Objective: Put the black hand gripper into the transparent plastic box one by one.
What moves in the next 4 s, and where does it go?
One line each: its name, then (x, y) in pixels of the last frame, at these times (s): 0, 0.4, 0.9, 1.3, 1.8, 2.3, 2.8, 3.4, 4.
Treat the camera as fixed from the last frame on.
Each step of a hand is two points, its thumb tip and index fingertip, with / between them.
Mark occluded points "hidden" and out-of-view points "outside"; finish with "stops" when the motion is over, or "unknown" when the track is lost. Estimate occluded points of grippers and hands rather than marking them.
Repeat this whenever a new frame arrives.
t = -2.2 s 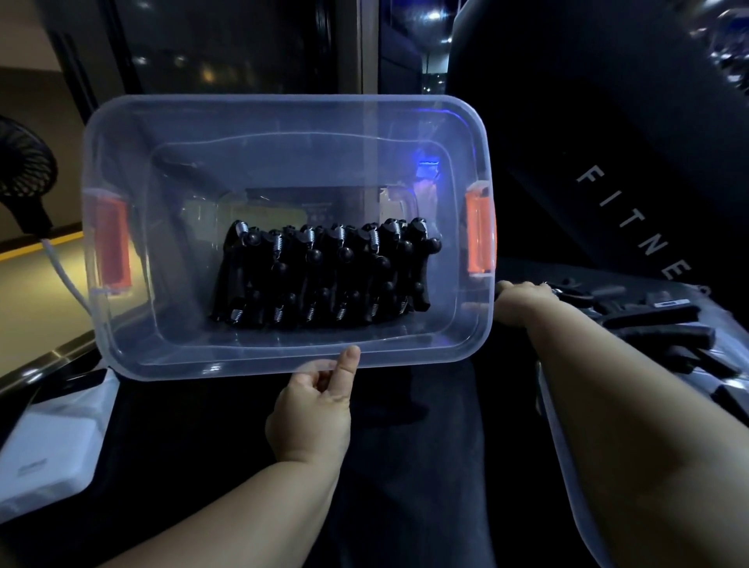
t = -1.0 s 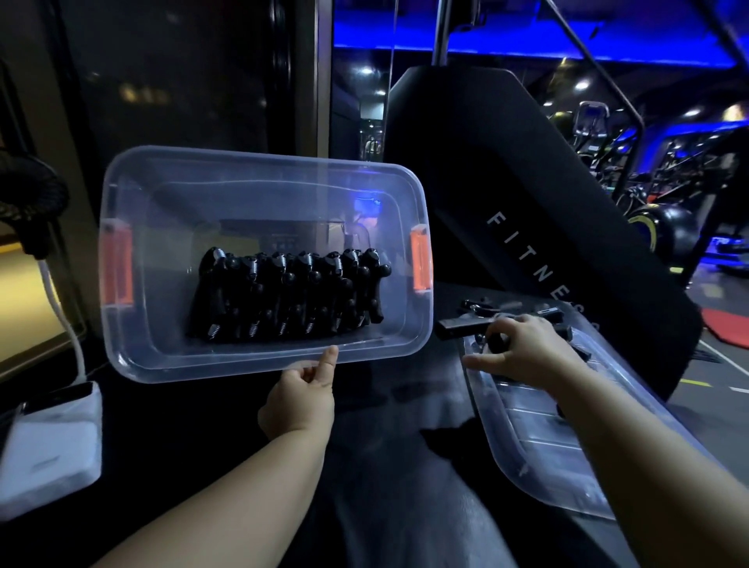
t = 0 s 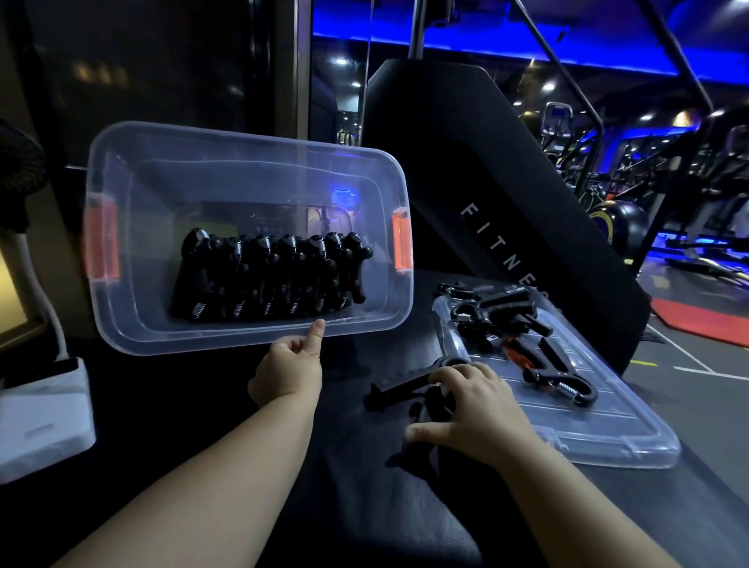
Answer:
black hand gripper: (419, 390) (401, 406) (379, 409) (361, 408) (330, 401) (304, 339) (245, 241) (224, 223) (218, 225)
transparent plastic box with orange latches: (252, 237) (254, 236) (256, 239) (260, 241) (259, 241) (261, 241) (264, 240) (261, 236) (271, 235)
left hand: (315, 314)/(309, 352) (317, 313)/(308, 352) (277, 322)/(254, 353) (237, 325)/(212, 354) (232, 329)/(207, 356) (220, 331)/(208, 352) (220, 334)/(196, 350) (218, 326)/(196, 349) (227, 335)/(195, 351)
right hand: (408, 436)/(426, 377) (408, 448)/(414, 374) (384, 439)/(393, 389) (370, 451)/(373, 390) (326, 442)/(351, 386) (317, 352)/(329, 333) (262, 246)/(270, 235) (240, 228)/(247, 223) (229, 239)/(252, 213)

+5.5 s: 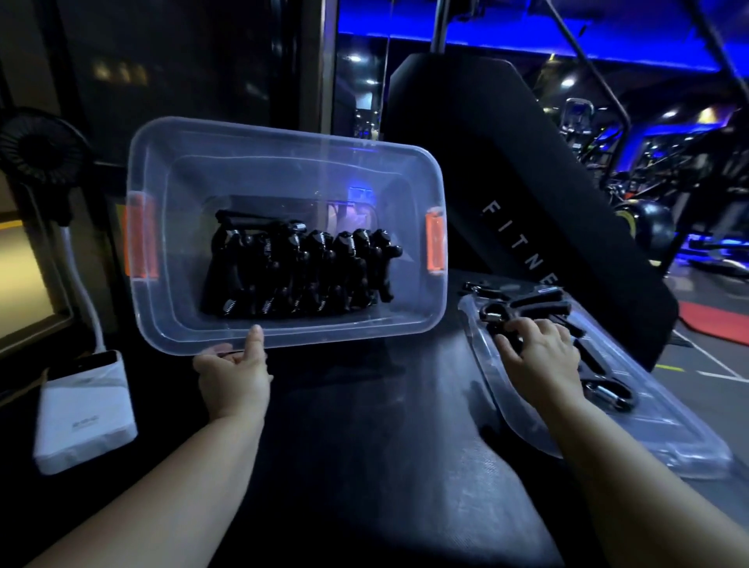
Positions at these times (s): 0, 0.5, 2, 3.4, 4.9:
black hand gripper: (599, 382) (592, 361) (584, 379) (414, 392) (324, 217)
right hand: (499, 334)/(508, 326) (544, 375)/(586, 367) (505, 367)/(540, 336) (402, 395)/(408, 348) (326, 220)/(325, 209)

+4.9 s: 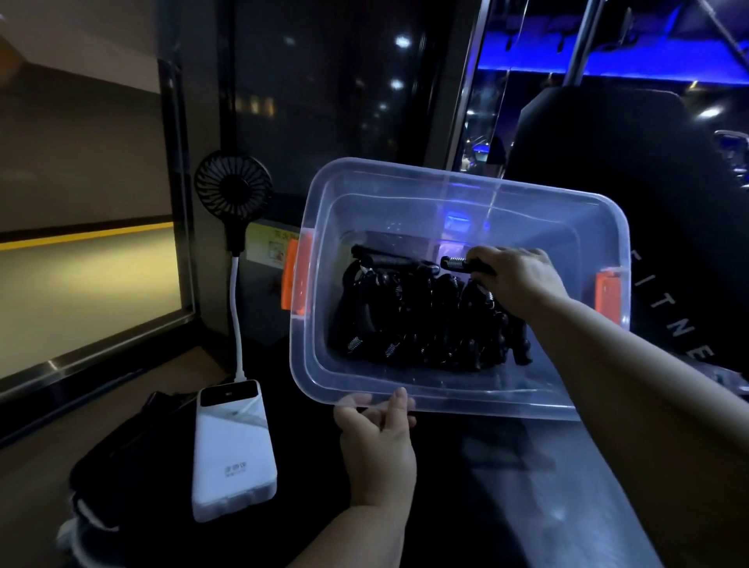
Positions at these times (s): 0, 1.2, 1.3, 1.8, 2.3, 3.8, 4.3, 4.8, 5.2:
black hand gripper: hidden hidden hidden hidden (704, 422) (707, 450) (701, 488) (661, 510) (648, 523)
right hand: (473, 269)/(472, 255) (465, 284)/(475, 255) (472, 285)/(481, 259) (561, 339)/(558, 320) (698, 429)/(699, 407) (668, 453)/(686, 443) (653, 483)/(675, 470) (650, 527)/(635, 475) (640, 530)/(616, 483)

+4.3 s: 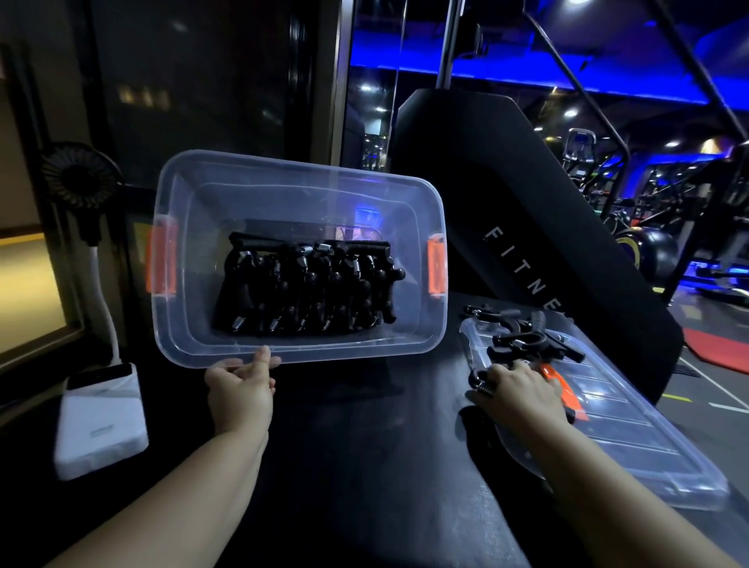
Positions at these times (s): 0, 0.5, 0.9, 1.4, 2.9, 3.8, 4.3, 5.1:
black hand gripper: (494, 384) (467, 400) (453, 407) (411, 388) (350, 241) stops
right hand: (466, 388)/(485, 377) (458, 416)/(454, 385) (444, 416)/(435, 390) (385, 410)/(393, 380) (325, 242)/(333, 227) (321, 235)/(338, 235) (325, 237)/(341, 227) (495, 353)/(503, 340)

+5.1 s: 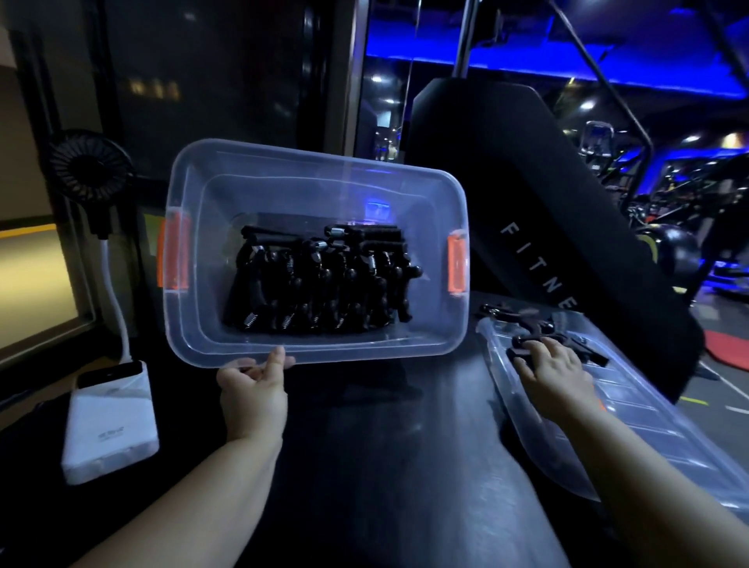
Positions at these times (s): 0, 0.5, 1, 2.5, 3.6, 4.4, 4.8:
black hand gripper: (532, 344) (531, 346) (534, 357) (539, 383) (387, 265) (271, 220) (261, 225)
right hand: (516, 356)/(524, 342) (533, 350)/(545, 337) (521, 363)/(554, 353) (536, 357)/(544, 370) (395, 277)/(385, 241) (288, 228)/(279, 209) (277, 226)/(283, 220)

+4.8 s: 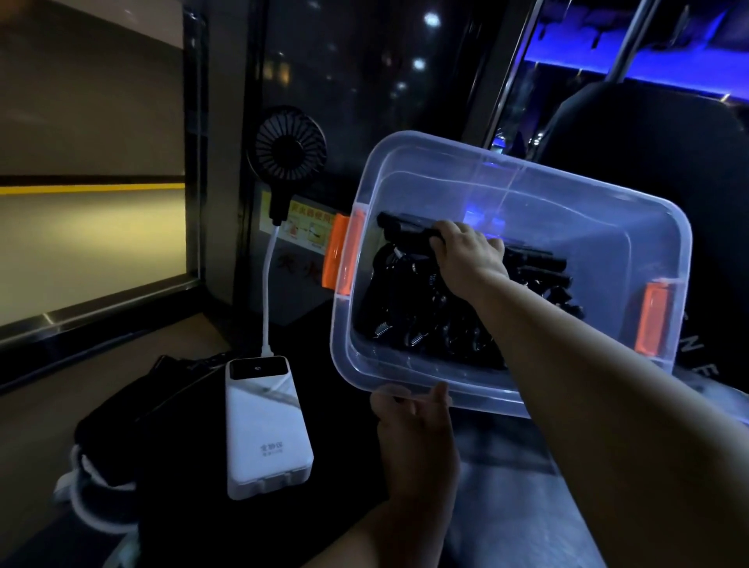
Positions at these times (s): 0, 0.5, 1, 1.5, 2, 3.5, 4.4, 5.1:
black hand gripper: (415, 231) (417, 226) (431, 231) stops
left hand: (449, 377)/(415, 396) (444, 388)/(418, 391) (434, 379)/(409, 387) stops
right hand: (435, 235)/(437, 228) (431, 236)/(448, 216) (569, 317)/(571, 296) (713, 443)/(708, 427) (748, 473)/(735, 452) outside (706, 497)/(728, 488) (738, 479)/(743, 485)

